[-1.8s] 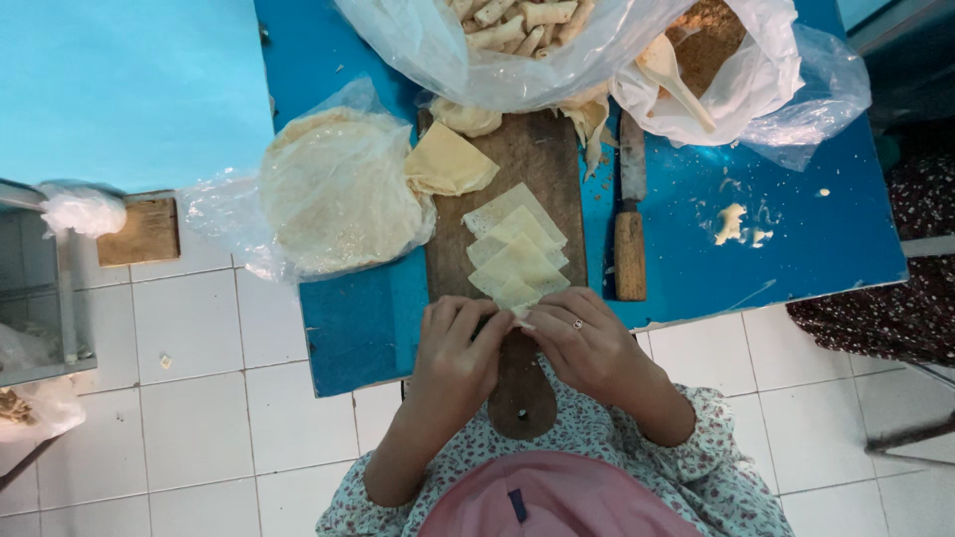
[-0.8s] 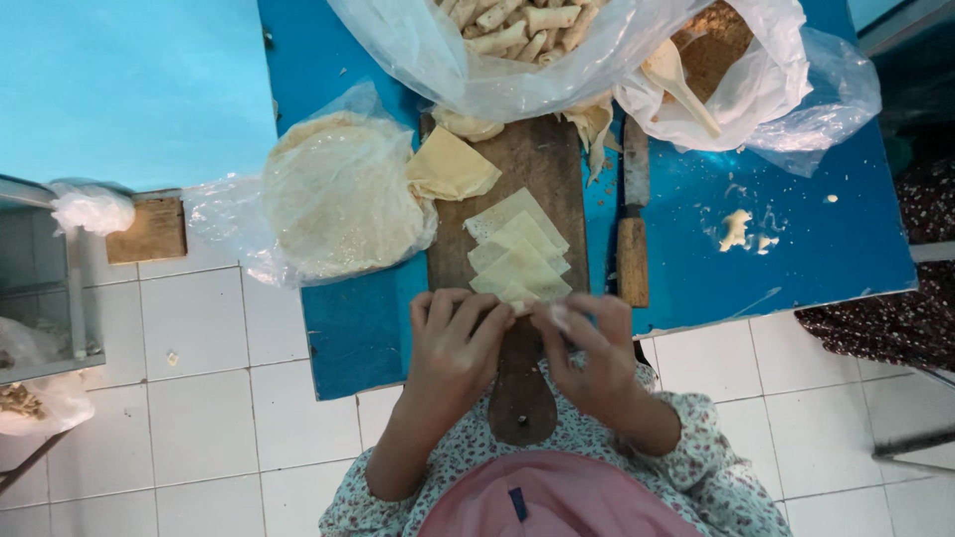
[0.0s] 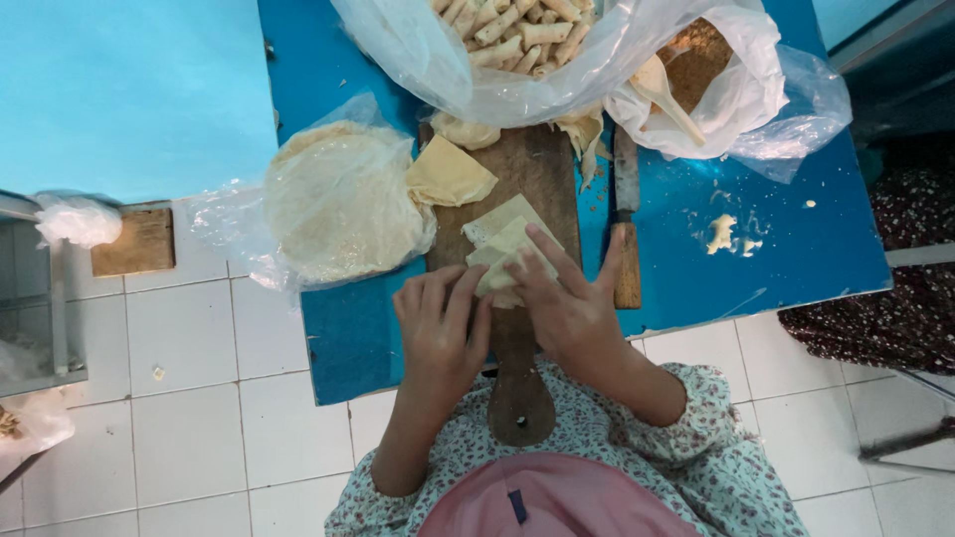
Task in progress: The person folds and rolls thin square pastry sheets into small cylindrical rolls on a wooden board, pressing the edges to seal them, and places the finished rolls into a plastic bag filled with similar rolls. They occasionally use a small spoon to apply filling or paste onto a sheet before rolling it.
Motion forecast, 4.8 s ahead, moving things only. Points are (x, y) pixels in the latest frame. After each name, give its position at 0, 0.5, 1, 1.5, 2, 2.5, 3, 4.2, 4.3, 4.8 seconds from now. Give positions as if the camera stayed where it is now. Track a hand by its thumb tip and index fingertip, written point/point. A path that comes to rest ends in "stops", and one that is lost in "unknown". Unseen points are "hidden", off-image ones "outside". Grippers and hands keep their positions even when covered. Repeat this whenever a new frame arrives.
small white plastic spoon: (664, 97) (664, 97) (664, 97) (689, 86) (701, 83) (697, 78) (711, 64) (722, 48) (724, 49) (566, 252)
thin square pastry sheet: (507, 295) (839, 286) hidden hidden hidden hidden hidden hidden hidden hidden
left hand: (486, 298)/(481, 268) (495, 298)/(484, 265) (485, 287)/(463, 258) (486, 290)/(467, 257) (483, 291)/(463, 257) (485, 291)/(466, 260) (486, 293)/(467, 261) (486, 276)/(463, 252) (488, 276)/(466, 263) (498, 290)/(483, 274)
right hand: (526, 291)/(516, 263) (694, 151)/(811, 81) (675, 129)/(688, 74) (696, 101)/(720, 57) (714, 88)/(785, 11) (691, 89)/(732, 41) (717, 74)/(757, 22) (774, 32)/(814, 8) (784, 42)/(823, 20) (616, 233)/(625, 209)

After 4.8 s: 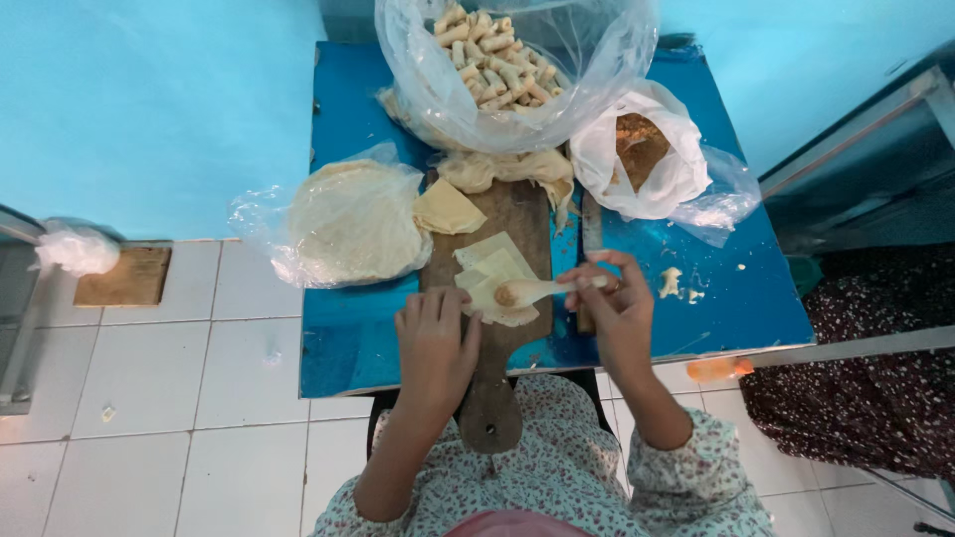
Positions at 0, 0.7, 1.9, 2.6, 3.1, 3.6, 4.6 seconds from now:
small white plastic spoon: (540, 289) (525, 310) (626, 168) stops
left hand: (477, 319)/(466, 302) (482, 304)/(473, 284) (493, 316)/(493, 282) (480, 336)/(491, 310) (476, 330)/(490, 310) (493, 344)/(491, 326) (487, 331)/(484, 319)
right hand: (583, 279)/(592, 259) (557, 325)/(561, 318) (521, 317)/(554, 278) (517, 335)/(513, 300) (514, 328)/(519, 293) (507, 329)/(510, 308) (508, 328)/(501, 293)

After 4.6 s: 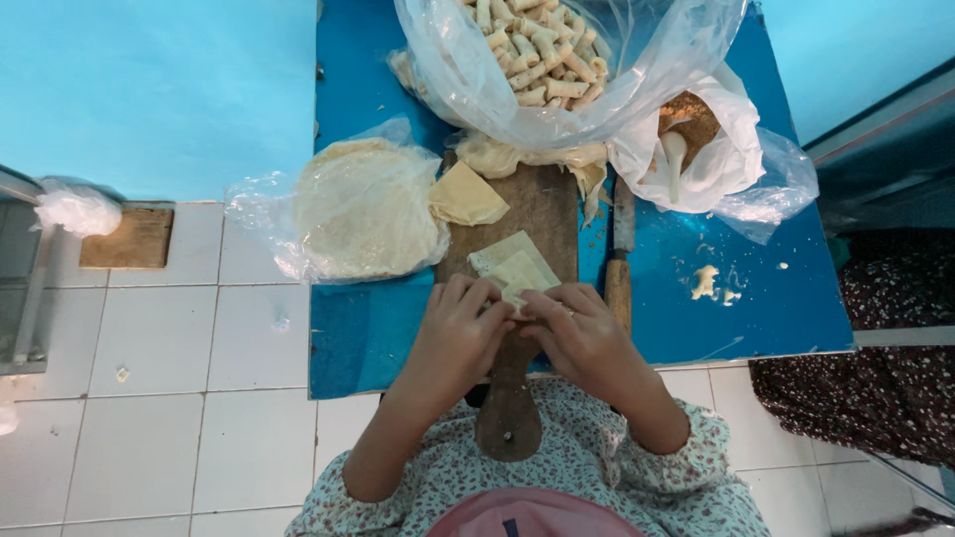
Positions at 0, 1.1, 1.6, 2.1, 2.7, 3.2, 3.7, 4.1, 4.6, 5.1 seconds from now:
thin square pastry sheet: (518, 307) (525, 298) (525, 298) (520, 306) (520, 291) (586, 247) (536, 319) (542, 317) outside hidden
left hand: (508, 329)/(505, 316) (506, 310)/(514, 297) (504, 323)/(519, 294) (508, 310)/(511, 291) (507, 309)/(498, 255) (521, 311)/(517, 273) (527, 332)/(530, 306) (536, 333)/(530, 313) (496, 287)/(480, 254) (492, 294)/(475, 263)
right hand: (530, 326)/(525, 293) (534, 311)/(541, 295) (535, 308)/(537, 294) (541, 324)/(532, 306) (550, 271)/(563, 227) (612, 256)/(671, 191) (550, 335)/(603, 266) (551, 330)/(587, 313) (724, 92)/(871, 21) (661, 184)/(665, 124)

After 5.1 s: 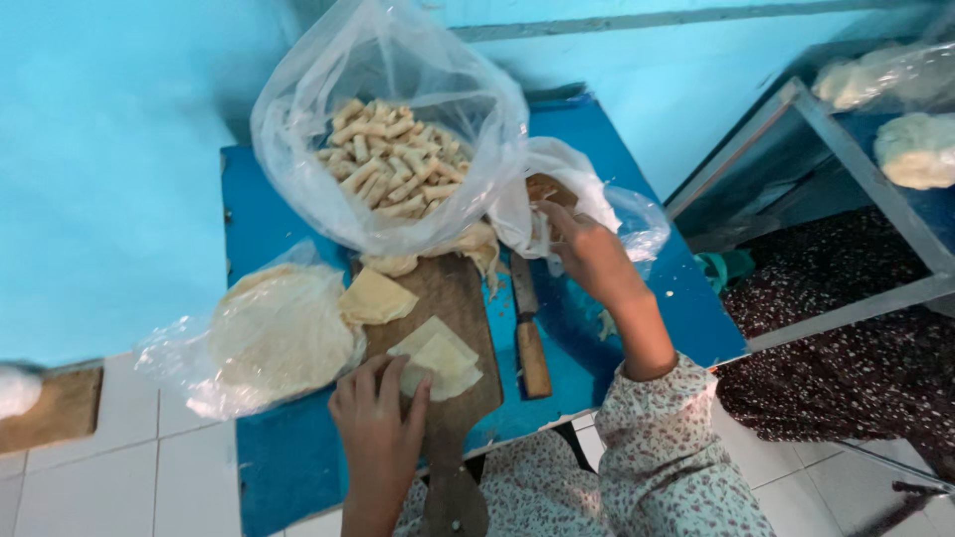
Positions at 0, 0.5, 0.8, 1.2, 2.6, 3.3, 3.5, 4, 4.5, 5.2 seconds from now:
small white plastic spoon: (543, 224) (566, 205) (559, 211) (573, 203) (572, 217) (458, 368) (461, 376) (470, 388) (516, 317) (543, 216)
left hand: (426, 384)/(403, 358) (427, 384)/(405, 357) (427, 386)/(405, 358) (429, 387)/(407, 368) (414, 383)/(403, 358) (422, 382)/(405, 356) (426, 382)/(405, 356) (425, 382)/(399, 354) (419, 382)/(407, 354) (439, 397)/(438, 359)
right hand: (556, 249)/(541, 201) (571, 213)/(573, 175) (572, 206)/(577, 171) (595, 195)/(607, 166) (610, 207)/(629, 179) (504, 376)/(503, 368) (503, 391)/(494, 391) (515, 391)/(510, 387) (566, 326)/(599, 315) (483, 376)/(475, 341)

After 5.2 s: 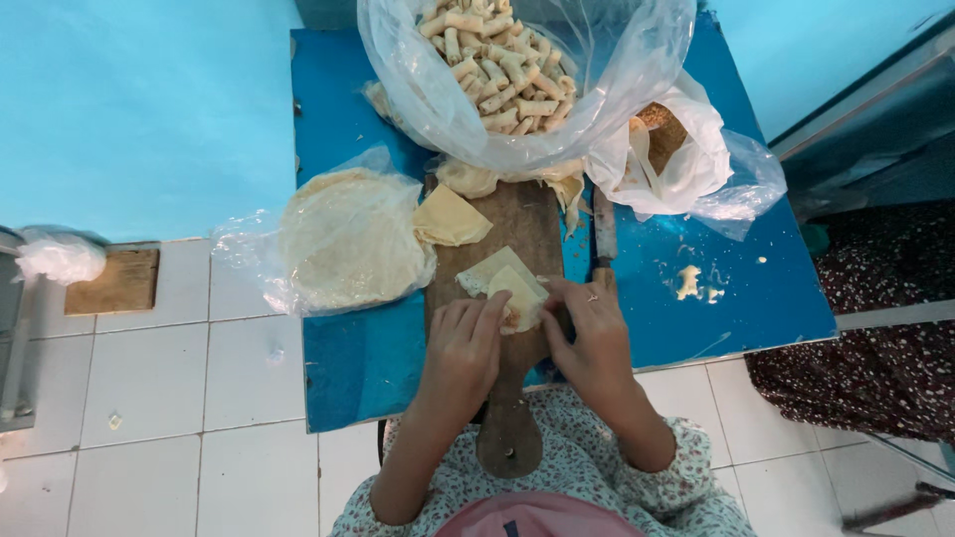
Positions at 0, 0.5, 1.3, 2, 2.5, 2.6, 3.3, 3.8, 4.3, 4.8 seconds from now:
left hand: (499, 328)/(505, 290) (498, 323)/(497, 312) (499, 322)/(496, 303) (491, 344)/(498, 315) (491, 326)/(498, 317) (490, 323)/(497, 313) (496, 317)/(496, 307) (491, 321)/(503, 307) (492, 310)/(497, 302) (493, 314)/(494, 305)
right hand: (545, 314)/(545, 278) (551, 311)/(549, 265) (509, 324)/(534, 279) (519, 330)/(517, 302) (516, 319)/(515, 292) (517, 314)/(513, 278) (518, 317)/(511, 283) (529, 316)/(518, 281) (525, 313)/(521, 297) (517, 311)/(525, 293)

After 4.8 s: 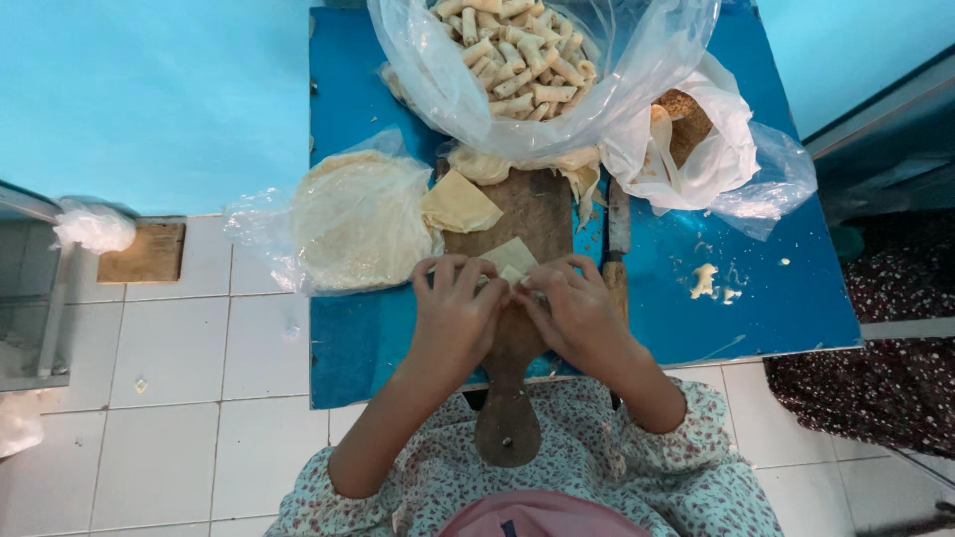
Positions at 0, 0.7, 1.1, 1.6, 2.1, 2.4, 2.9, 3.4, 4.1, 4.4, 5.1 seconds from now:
small white plastic spoon: (661, 140) (661, 140) (661, 140) (661, 140) (661, 140) (661, 140) (687, 134) (690, 133) (700, 134) (628, 179) (532, 262)
thin square pastry sheet: (512, 280) (503, 267) (502, 259) (548, 283) hidden hidden hidden hidden hidden hidden hidden
left hand: (499, 303)/(500, 294) (486, 284)/(483, 247) (487, 288)/(483, 247) (526, 311)/(535, 277) (501, 265)/(487, 243) (495, 274)/(483, 253) (490, 268)/(487, 256) (481, 275)/(480, 256) (488, 283)/(490, 259) (486, 271)/(486, 234) (489, 268)/(488, 225)
right hand: (523, 301)/(531, 283) (524, 287)/(509, 256) (523, 271)/(509, 235) (562, 285)/(569, 197) (696, 33)/outside (666, 169)/(691, 150) (711, 134)/(730, 108) (715, 125)/(726, 101) (761, 125)/(782, 98) (678, 160)/(691, 126) (577, 275)/(573, 272)

